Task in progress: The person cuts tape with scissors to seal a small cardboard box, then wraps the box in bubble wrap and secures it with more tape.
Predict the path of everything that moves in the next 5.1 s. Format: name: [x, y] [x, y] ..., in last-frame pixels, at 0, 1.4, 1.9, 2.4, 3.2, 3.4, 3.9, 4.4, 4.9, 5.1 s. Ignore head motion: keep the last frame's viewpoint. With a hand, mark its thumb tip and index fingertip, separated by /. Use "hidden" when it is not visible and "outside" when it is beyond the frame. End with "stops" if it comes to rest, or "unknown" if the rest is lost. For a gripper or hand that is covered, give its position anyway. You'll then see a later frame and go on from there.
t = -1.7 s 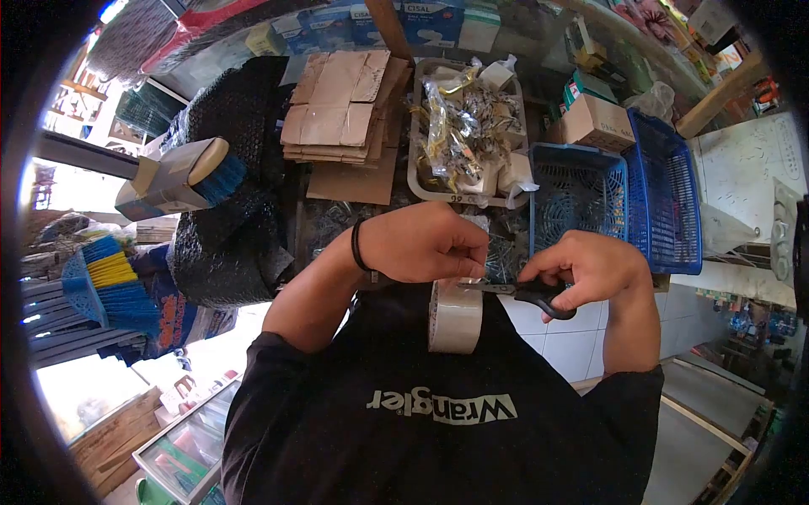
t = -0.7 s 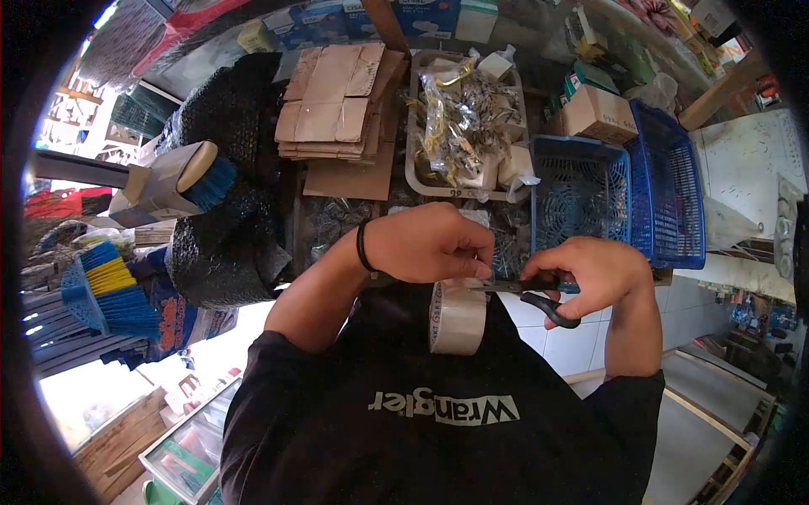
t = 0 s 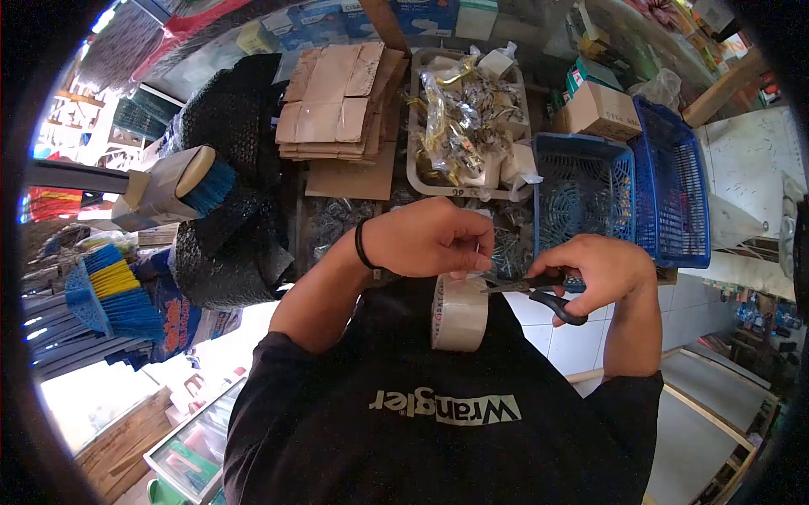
roll of clear packing tape: [459, 314] [462, 323] [449, 345] [363, 337] [277, 349] [283, 352] [329, 364] [349, 267] [351, 256] [351, 256]
black-handled scissors: [528, 288] [511, 290] [523, 315] [399, 267] [341, 234] [341, 226] stops
cut strip of clear tape: hidden hidden hidden hidden hidden hidden hidden hidden [306, 318] [339, 353]
left hand: [485, 270]/[477, 261] [490, 281]/[491, 276] [464, 292]/[475, 299] [321, 282]/[357, 280] [232, 310]/[260, 300] [239, 308]/[270, 301] [275, 331]/[297, 304] [262, 313]/[263, 287] [305, 330]/[277, 276] [343, 363]/[309, 301]
right hand: [563, 325]/[538, 279] [546, 308]/[509, 278] [566, 328]/[530, 302] [406, 279]/[393, 263] [347, 253]/[351, 237] [321, 272]/[335, 280] [327, 387]/[341, 374] [339, 300]/[345, 292] [320, 310]/[329, 322] [348, 343]/[342, 362]

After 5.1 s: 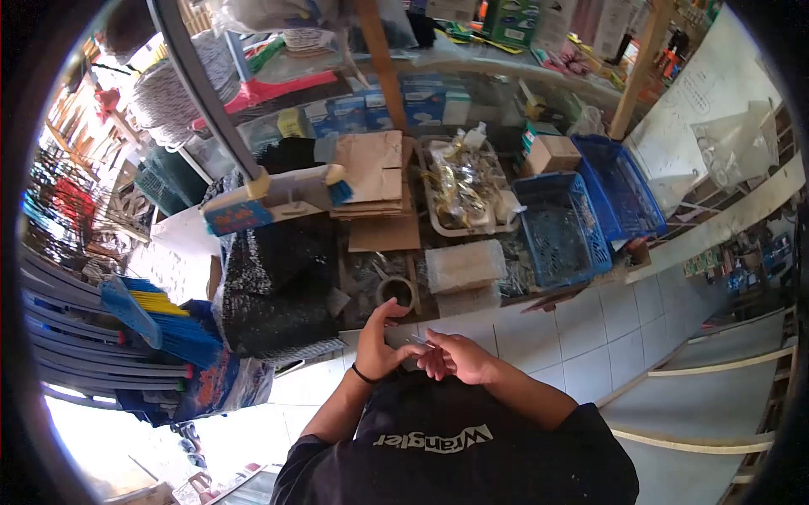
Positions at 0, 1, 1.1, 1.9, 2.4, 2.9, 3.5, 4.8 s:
left hand: [425, 352]/[393, 299] [464, 339]/[468, 316] [454, 335]/[462, 315] [458, 301]/[461, 295] [461, 295]/[465, 280] [462, 289]/[468, 279] [464, 287]/[466, 281] [467, 281]/[461, 276]
right hand: [428, 330]/[421, 356] [538, 313]/[533, 316] [525, 315]/[522, 317] [506, 279]/[508, 274] [500, 266]/[506, 254] [496, 271]/[504, 257] [497, 268]/[504, 257] [496, 281]/[499, 256]

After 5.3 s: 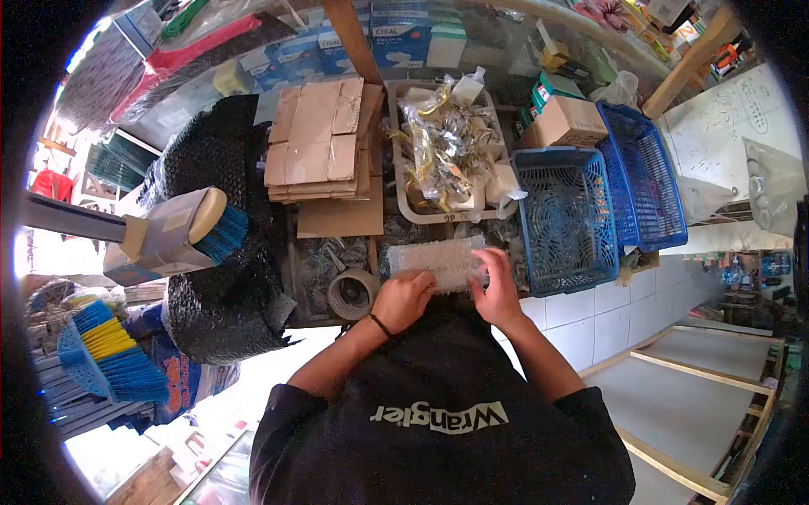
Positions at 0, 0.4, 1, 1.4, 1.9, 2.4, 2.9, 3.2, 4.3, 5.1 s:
left hand: [435, 289]/[431, 283] [422, 288]/[414, 286] [419, 276]/[427, 252] [417, 283]/[438, 276] [419, 278]/[423, 250] stops
right hand: [474, 280]/[476, 252] [473, 276]/[481, 246] [473, 276]/[488, 240] [481, 267]/[497, 240] [440, 270]/[442, 263] [437, 273]/[444, 268] [439, 272]/[443, 266] [438, 271]/[443, 267] [436, 273]/[445, 264] [445, 278]/[444, 265]

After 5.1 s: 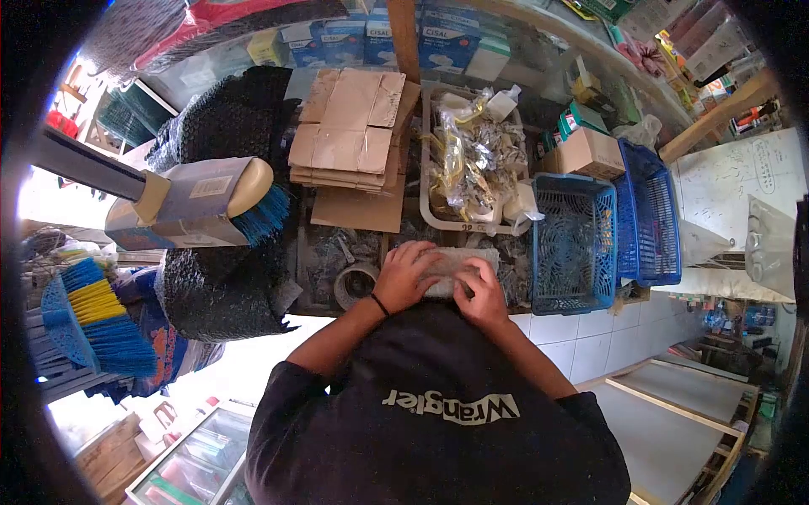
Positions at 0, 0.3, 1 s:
left hand: [435, 280]/[441, 256] [435, 278]/[441, 256] [442, 302]/[455, 250]
right hand: [457, 286]/[458, 272] [458, 287]/[462, 275] [503, 291]/[506, 291]

